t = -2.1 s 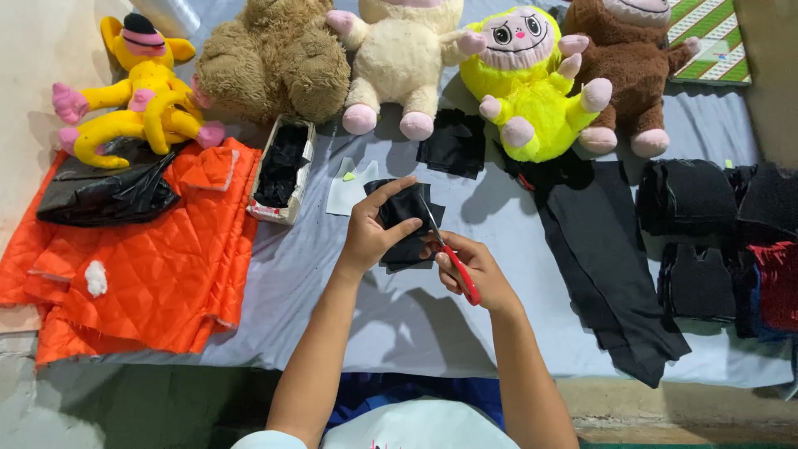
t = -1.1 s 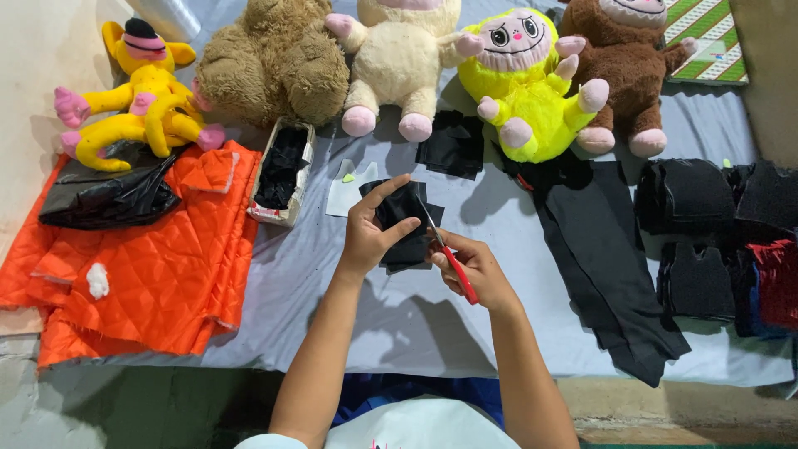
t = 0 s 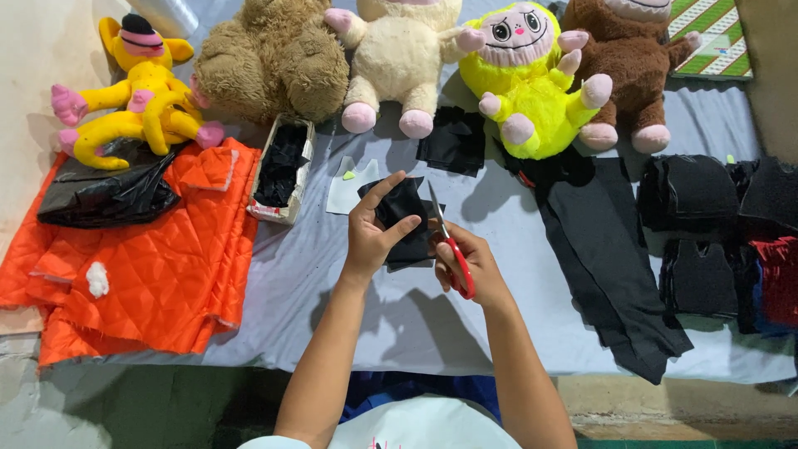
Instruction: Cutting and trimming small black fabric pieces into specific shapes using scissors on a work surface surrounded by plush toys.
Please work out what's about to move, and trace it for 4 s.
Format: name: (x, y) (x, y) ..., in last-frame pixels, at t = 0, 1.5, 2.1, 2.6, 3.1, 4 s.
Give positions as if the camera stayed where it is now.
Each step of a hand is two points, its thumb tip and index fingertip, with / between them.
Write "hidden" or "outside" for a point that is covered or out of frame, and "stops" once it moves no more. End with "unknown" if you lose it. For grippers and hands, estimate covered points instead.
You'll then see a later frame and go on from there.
red-handled scissors: (450, 242) (448, 249) (451, 242) (496, 202) stops
small black fabric piece: (400, 203) (417, 220) (410, 220) (417, 219) (416, 228) (416, 228)
left hand: (419, 218)/(398, 172) (437, 238)/(417, 181) (430, 236)/(412, 179) (433, 273)/(431, 226) (421, 231)/(419, 206) (341, 172)/(349, 173)
right hand: (439, 244)/(425, 221) (429, 246)/(420, 246) (434, 240)/(423, 242) (483, 194)/(474, 192) stops

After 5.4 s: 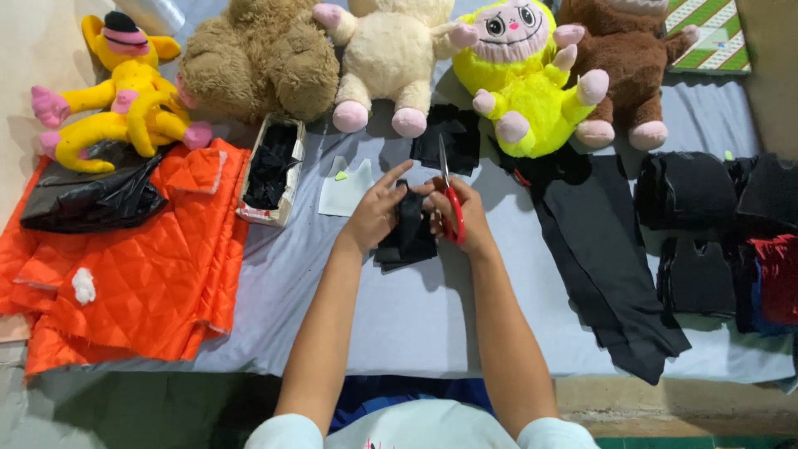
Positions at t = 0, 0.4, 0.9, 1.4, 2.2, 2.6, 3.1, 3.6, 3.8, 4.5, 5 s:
red-handled scissors: (449, 191) (444, 193) (449, 196) (456, 187) (471, 185) (457, 213) (458, 192) (457, 191) (460, 187) (440, 219) (429, 217)
small black fabric piece: (410, 212) (413, 204) (415, 203) (418, 211) (422, 185) (426, 238) (419, 211) (409, 204) (408, 202) (377, 178) (383, 173)
left hand: (406, 190)/(412, 162) (424, 202)/(423, 168) (425, 192)/(429, 166) (413, 201)/(415, 172) (394, 188)/(394, 146) (401, 191)/(430, 202) (416, 201)/(419, 181) (393, 183)/(406, 166) (398, 182)/(403, 165) (381, 174)/(368, 144) (401, 186)/(376, 141)
right hand: (432, 193)/(428, 182) (420, 203)/(425, 180) (424, 203)/(430, 173) (432, 195)/(436, 173) (447, 184)/(451, 174) (437, 228)/(426, 205) (446, 182)/(435, 181) (436, 192)/(438, 187) (444, 182)/(438, 178) (426, 213)/(413, 232) (414, 222)/(410, 232)

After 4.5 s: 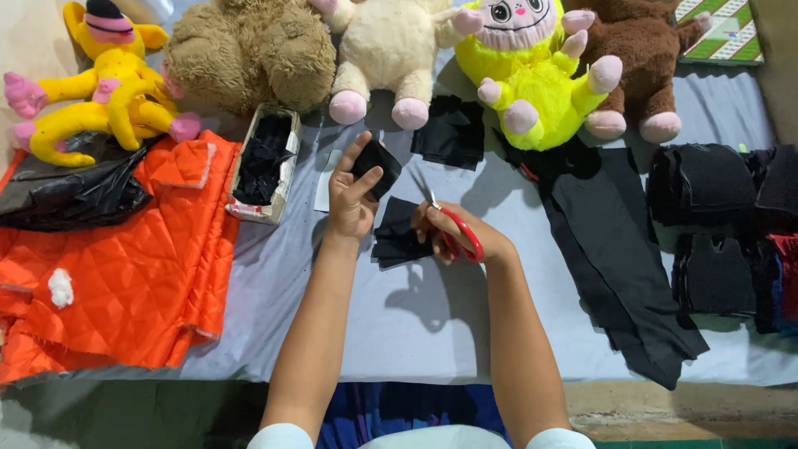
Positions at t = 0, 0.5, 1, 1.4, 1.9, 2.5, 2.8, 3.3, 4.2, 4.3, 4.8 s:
red-handled scissors: (444, 215) (432, 213) (430, 212) (430, 212) (430, 214) (430, 213) (459, 188) (458, 192) (426, 215) (426, 213) (423, 205)
small black fabric piece: (377, 167) (383, 163) (387, 163) (388, 163) (386, 162) (384, 161) (401, 169) (411, 197) (369, 159) (369, 159) (382, 162)
left hand: (381, 168)/(366, 135) (402, 180)/(375, 132) (410, 185)/(382, 132) (409, 186)/(379, 131) (409, 186)/(377, 130) (407, 185)/(375, 130) (425, 201)/(398, 138) (417, 182)/(416, 155) (384, 164)/(365, 130) (388, 168)/(367, 132) (405, 180)/(382, 133)
right hand: (429, 208)/(415, 229) (416, 218)/(412, 229) (411, 216)/(409, 227) (410, 217)/(410, 226) (409, 220)/(410, 224) (410, 217)/(410, 228) (436, 181)/(430, 178) (429, 195)/(434, 184) (424, 218)/(398, 206) (422, 217)/(397, 204) (415, 212)/(399, 202)

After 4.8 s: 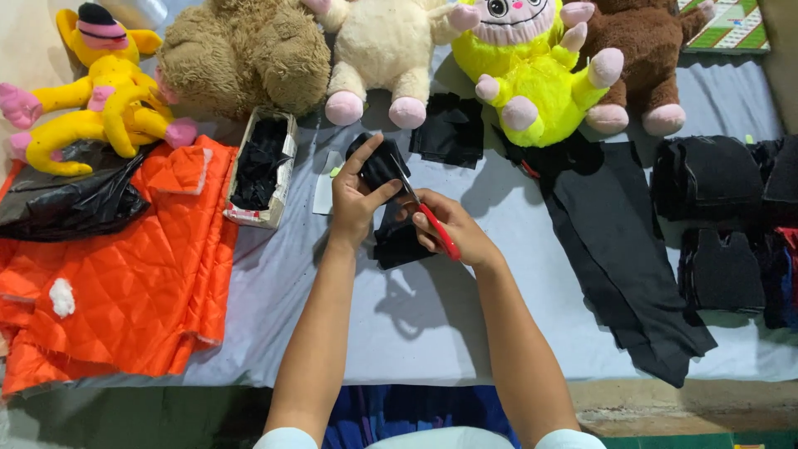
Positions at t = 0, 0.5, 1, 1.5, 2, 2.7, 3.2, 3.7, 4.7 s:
left hand: (402, 182)/(378, 135) (402, 182)/(370, 134) (401, 182)/(368, 138) (401, 183)/(367, 137) (398, 187)/(368, 137) (400, 180)/(367, 135) (413, 191)/(387, 139) stops
right hand: (413, 215)/(397, 204) (406, 215)/(395, 197) (406, 216)/(399, 200) (406, 214)/(399, 202) (412, 211)/(400, 205) (423, 207)/(400, 217) (421, 204)/(405, 211) (418, 200)/(411, 216) (420, 207)/(408, 205)

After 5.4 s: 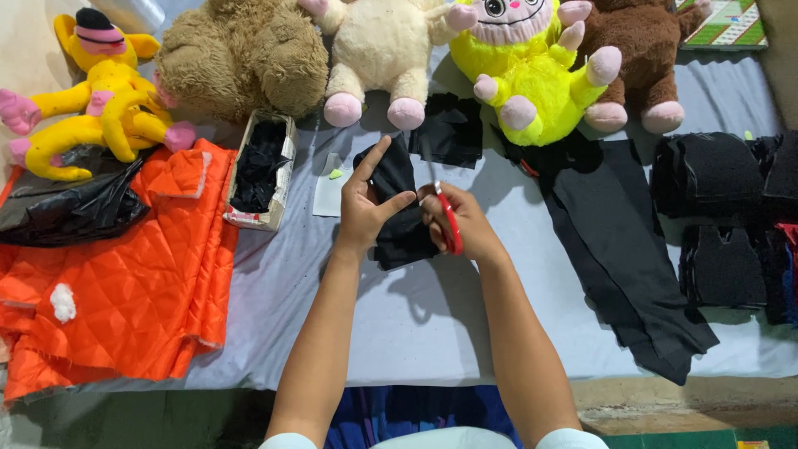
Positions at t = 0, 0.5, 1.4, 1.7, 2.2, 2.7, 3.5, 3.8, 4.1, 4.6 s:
red-handled scissors: (440, 196) (467, 186) (435, 218) (436, 217) (435, 209) stops
small black fabric piece: (393, 172) (423, 192) (381, 175) (385, 175) (396, 175) stops
left hand: (416, 195)/(384, 137) (448, 226)/(434, 161) (390, 175)/(375, 144) (393, 180)/(375, 141) (403, 184)/(380, 143) (412, 187)/(387, 143) stops
right hand: (426, 199)/(417, 201) (439, 188)/(443, 175) (426, 212)/(409, 240) (428, 212)/(411, 239) (417, 206)/(410, 219) (418, 204)/(412, 218) (417, 206)/(416, 220) stops

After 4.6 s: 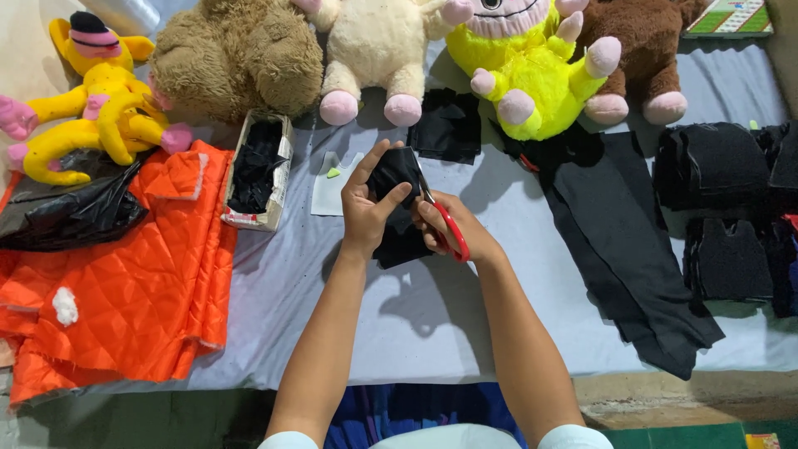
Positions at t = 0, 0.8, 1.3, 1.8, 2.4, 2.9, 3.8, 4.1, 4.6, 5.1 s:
red-handled scissors: (435, 205) (435, 205) (435, 205) (435, 209) (440, 202) (454, 191) (486, 201) (481, 177) (471, 171) (470, 172)
small black fabric piece: (395, 175) (395, 175) (393, 175) (390, 176) (402, 184) (393, 183) (400, 221) stops
left hand: (411, 185)/(383, 140) (411, 184)/(383, 138) (409, 184)/(380, 138) (404, 186)/(381, 140) (417, 197)/(398, 144) (407, 189)/(391, 139) (378, 174)/(367, 147) (414, 187)/(415, 161) (424, 179)/(433, 173) (420, 181)/(421, 179)
right hand: (419, 200)/(415, 220) (417, 202)/(416, 221) (416, 200)/(417, 224) (424, 199)/(411, 225) (424, 195)/(418, 215) (434, 181)/(424, 195) (462, 199)/(463, 189) (457, 176)/(464, 168) (447, 174)/(457, 167) (448, 175)/(457, 169)

